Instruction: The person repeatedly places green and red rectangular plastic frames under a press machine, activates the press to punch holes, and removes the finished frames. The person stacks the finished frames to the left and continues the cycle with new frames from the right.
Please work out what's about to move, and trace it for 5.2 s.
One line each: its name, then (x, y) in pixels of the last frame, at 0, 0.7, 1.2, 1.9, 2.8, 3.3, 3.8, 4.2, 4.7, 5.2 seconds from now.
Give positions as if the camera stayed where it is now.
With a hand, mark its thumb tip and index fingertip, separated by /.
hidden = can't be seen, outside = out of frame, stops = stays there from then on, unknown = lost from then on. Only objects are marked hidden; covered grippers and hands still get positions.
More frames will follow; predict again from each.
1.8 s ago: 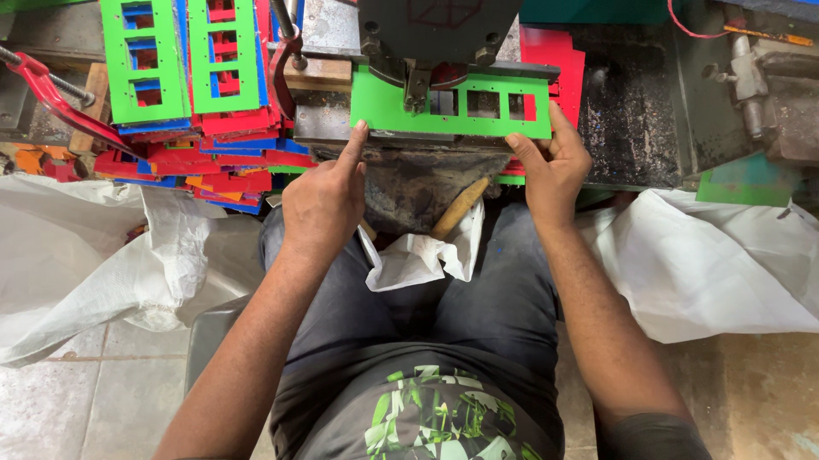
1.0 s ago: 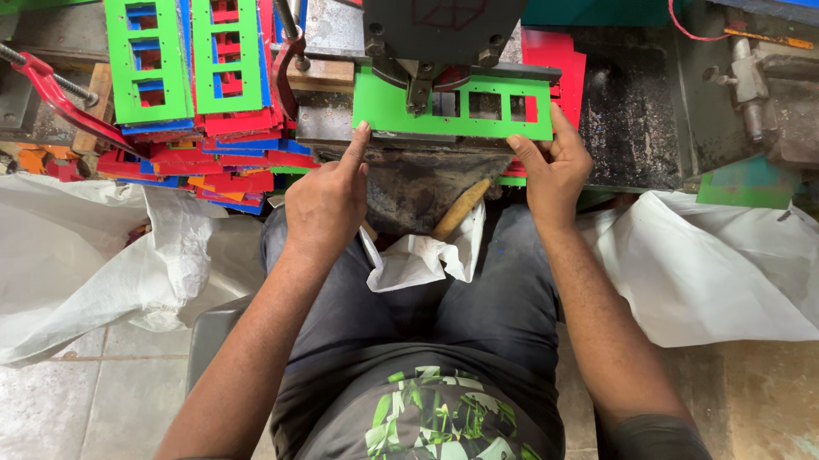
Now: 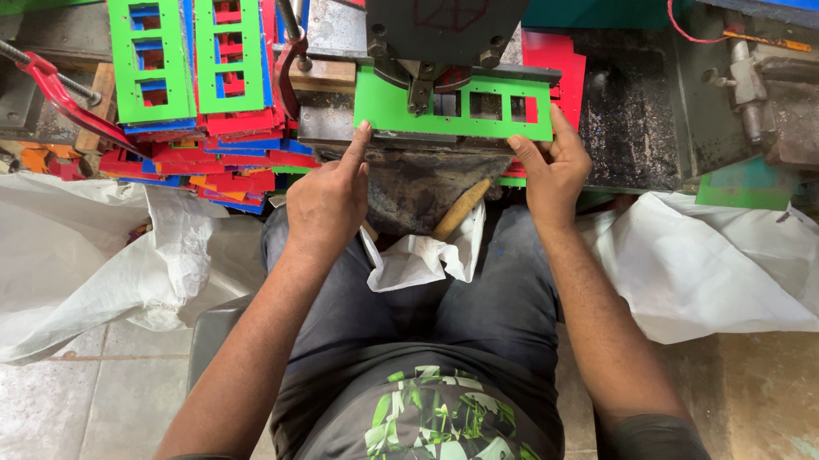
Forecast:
green plastic frame: (452, 105) (454, 102) (453, 103) (455, 134) (204, 67) (228, 23) (233, 35) stops
red plastic frame: (561, 83) (561, 83) (561, 83) (561, 83) (561, 83) (561, 83) (561, 83) (587, 77) (580, 100) (713, 123)
left hand: (362, 170)/(363, 121) (366, 167)/(363, 120) (353, 137)/(336, 105) (355, 146)/(349, 133) (251, 108)/(184, 77) (259, 40)/(214, 32) (240, 116)/(219, 98) (230, 136)/(216, 122) (251, 149)/(234, 133) (429, 212)/(426, 203)
right hand: (513, 137)/(542, 100) (516, 133)/(545, 95) (555, 107)/(556, 92) (540, 144)/(550, 119) (276, 208)/(276, 164) (515, 187)/(520, 173) (561, 151)/(577, 159) (586, 128)/(596, 136) (571, 137)/(586, 145) (805, 122)/(812, 127)

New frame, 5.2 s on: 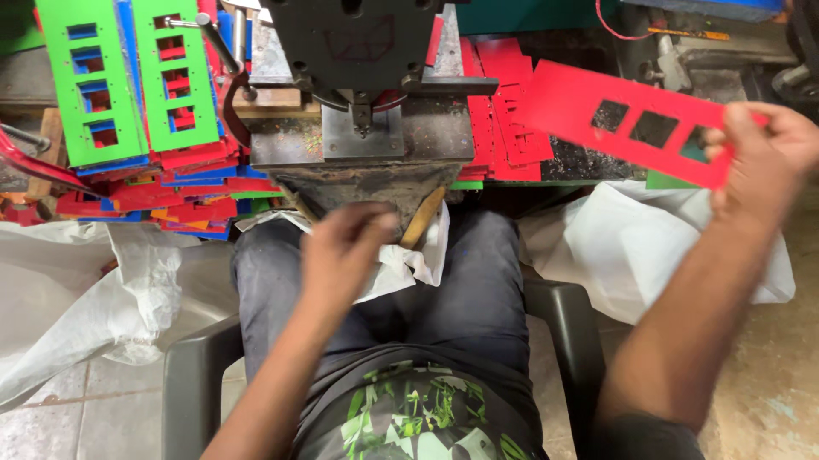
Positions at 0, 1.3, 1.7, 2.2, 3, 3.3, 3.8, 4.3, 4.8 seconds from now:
red plastic frame: (627, 123) (460, 122) (450, 122) (390, 121) (387, 123) stops
left hand: (387, 224)/(385, 215) (377, 193)/(376, 150) (377, 190)/(378, 147) (308, 190)/(318, 151) stops
right hand: (728, 110)/(734, 113) (530, 157)/(539, 129) (525, 158)/(532, 131) (465, 150)/(476, 124) (475, 147)/(497, 117) stops

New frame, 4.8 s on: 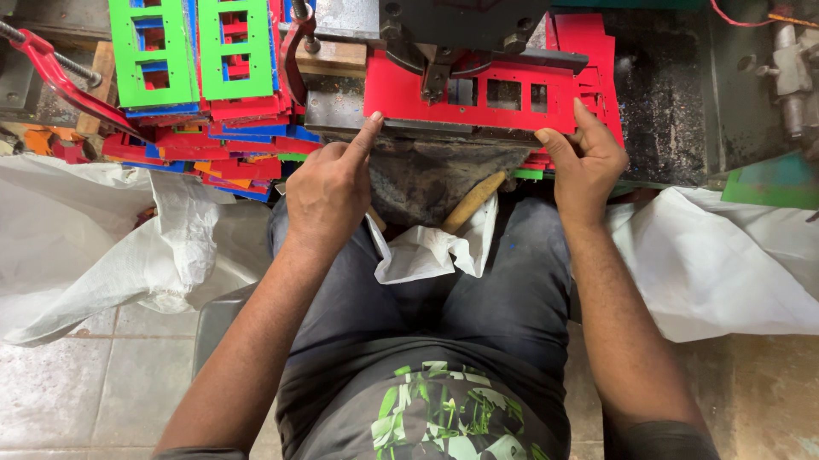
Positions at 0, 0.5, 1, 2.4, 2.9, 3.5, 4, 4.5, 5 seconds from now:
red plastic frame: (470, 92) (470, 91) (471, 91) (470, 86) (470, 92) (309, 170) outside outside (234, 3)
red plastic frame: (592, 82) (592, 82) (592, 82) (592, 82) (592, 82) (592, 82) (592, 82) (592, 82) (711, 87)
left hand: (361, 157)/(378, 113) (361, 156)/(379, 113) (360, 156)/(378, 114) (364, 92)/(360, 123) (366, 96)/(364, 125) (252, 165)/(241, 148) (258, 5)/outside (230, 56)/(183, 19) (290, 158)/(281, 149)
right hand: (543, 131)/(572, 98) (543, 129)/(572, 97) (543, 129)/(569, 96) (564, 73)/(584, 37) (560, 77)/(591, 38) (398, 240)/(399, 232) (349, 239)/(345, 200) (637, 123)/(661, 141) (747, 88)/(761, 91)

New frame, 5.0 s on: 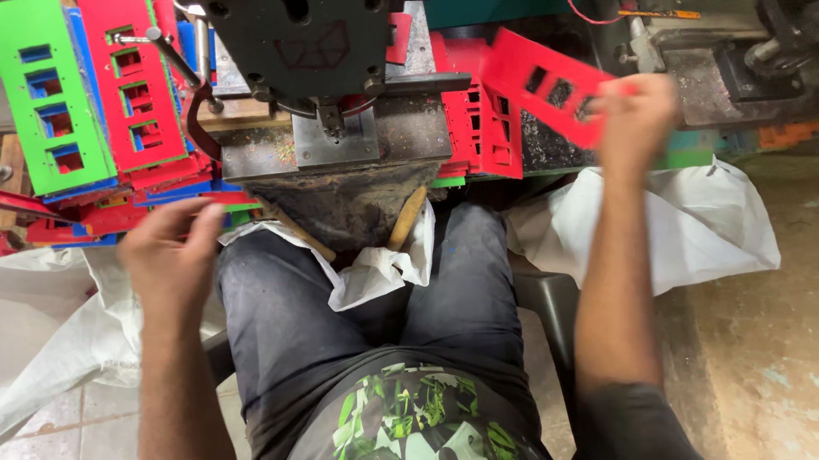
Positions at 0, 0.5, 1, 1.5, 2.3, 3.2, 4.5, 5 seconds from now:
red plastic frame: (558, 89) (535, 205) (473, 148) (433, 118) (432, 117) (412, 119) (370, 122) (367, 123)
left hand: (217, 211)/(208, 204) (443, 215)/(449, 217) (379, 165)/(389, 161) (368, 193)/(356, 141) (365, 197)/(357, 150) (350, 204)/(337, 149) (299, 202)/(299, 151) (302, 204)/(300, 150)
right hand: (612, 78)/(622, 78) (627, 160)/(627, 144) (542, 174)/(542, 148) (498, 140)/(521, 94) (500, 139)/(512, 101) (483, 142)/(502, 107) (446, 143)/(464, 113) (449, 142)/(466, 112)

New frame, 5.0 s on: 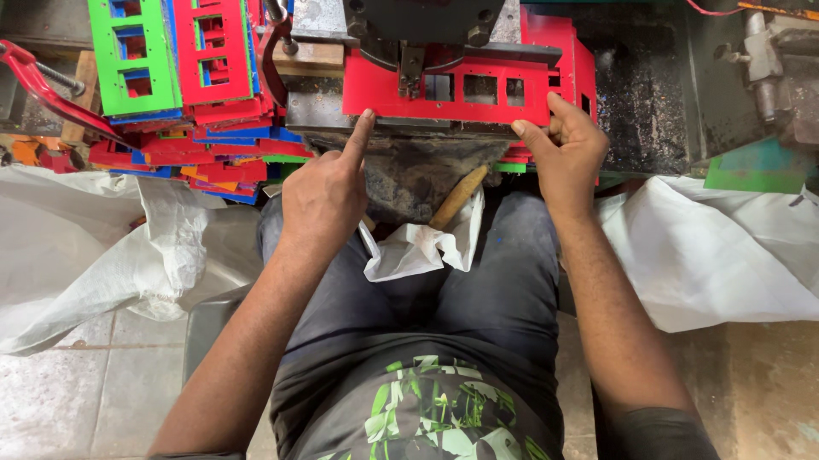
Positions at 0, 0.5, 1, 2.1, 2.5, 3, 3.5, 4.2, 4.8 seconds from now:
red plastic frame: (445, 88) (446, 88) (446, 88) (447, 87) (448, 84) (448, 84) (449, 89) (450, 113) (215, 110)
left hand: (358, 167)/(367, 109) (359, 167)/(368, 110) (358, 167)/(368, 110) (359, 167)/(368, 109) (359, 156)/(368, 108) (353, 113)/(343, 92) (352, 118)/(347, 97) (352, 137)/(352, 121) (250, 150)/(156, 110)
right hand: (521, 125)/(545, 95) (521, 125)/(546, 95) (522, 125)/(546, 95) (521, 125)/(546, 94) (534, 108)/(550, 88) (546, 77)/(561, 51) (547, 79)/(566, 51) (545, 116)/(563, 85) (306, 217)/(307, 203)

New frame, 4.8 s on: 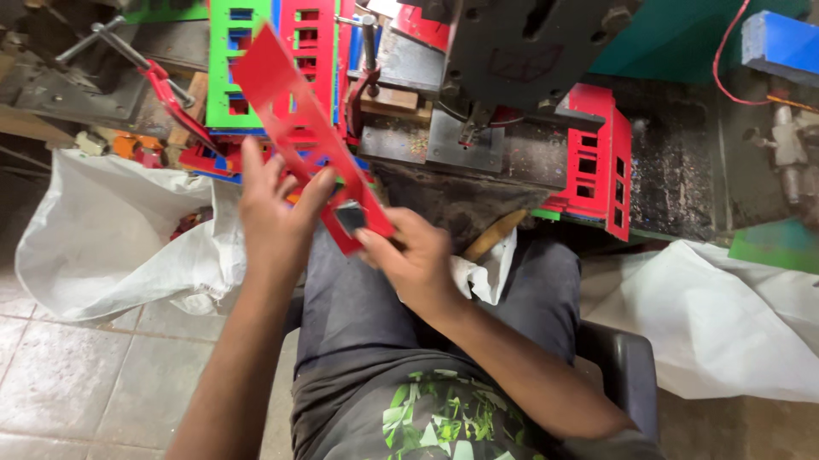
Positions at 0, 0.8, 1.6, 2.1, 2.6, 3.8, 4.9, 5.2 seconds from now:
red plastic frame: (311, 138) (296, 52) (309, 58) stops
red plastic frame: (619, 169) (619, 169) (700, 158) (589, 170) (585, 158) (579, 151) (516, 140) (507, 140)
left hand: (330, 173)/(257, 130) (313, 106)/(288, 81) (463, 222)/(460, 217) (516, 172)/(531, 187) (516, 167)/(527, 189) (465, 206)/(482, 160) (402, 193)/(427, 154) (391, 189)/(419, 152)
right hand: (364, 236)/(365, 223) (603, 239)/(626, 226) (661, 260)/(672, 233) (627, 234)/(630, 202) (619, 199)/(645, 165) (617, 192)/(639, 164) (563, 183)/(587, 157) (556, 178)/(580, 154)

